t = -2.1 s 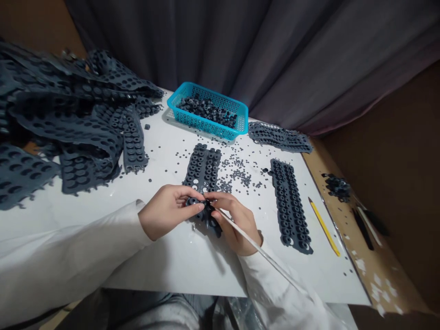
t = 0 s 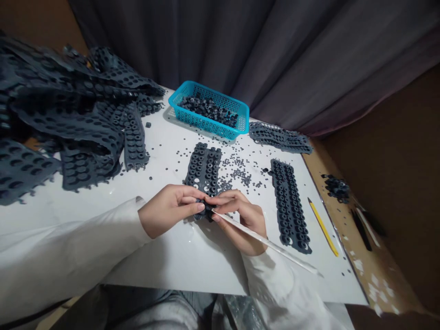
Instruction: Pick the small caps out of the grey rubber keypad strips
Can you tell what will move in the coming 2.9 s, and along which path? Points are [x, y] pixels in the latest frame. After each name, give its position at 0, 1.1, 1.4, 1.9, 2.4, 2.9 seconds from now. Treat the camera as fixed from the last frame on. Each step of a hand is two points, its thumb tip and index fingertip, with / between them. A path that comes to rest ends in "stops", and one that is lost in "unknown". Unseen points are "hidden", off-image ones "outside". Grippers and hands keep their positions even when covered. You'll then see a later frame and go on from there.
long thin white stick: [267, 242] [264, 245] [272, 231] [267, 233] [263, 248] [272, 235]
right hand: [214, 215]/[216, 215] [218, 209]/[218, 210] [221, 209]/[222, 212] [216, 213]/[218, 214] [215, 215]/[215, 218] [223, 208]/[224, 209]

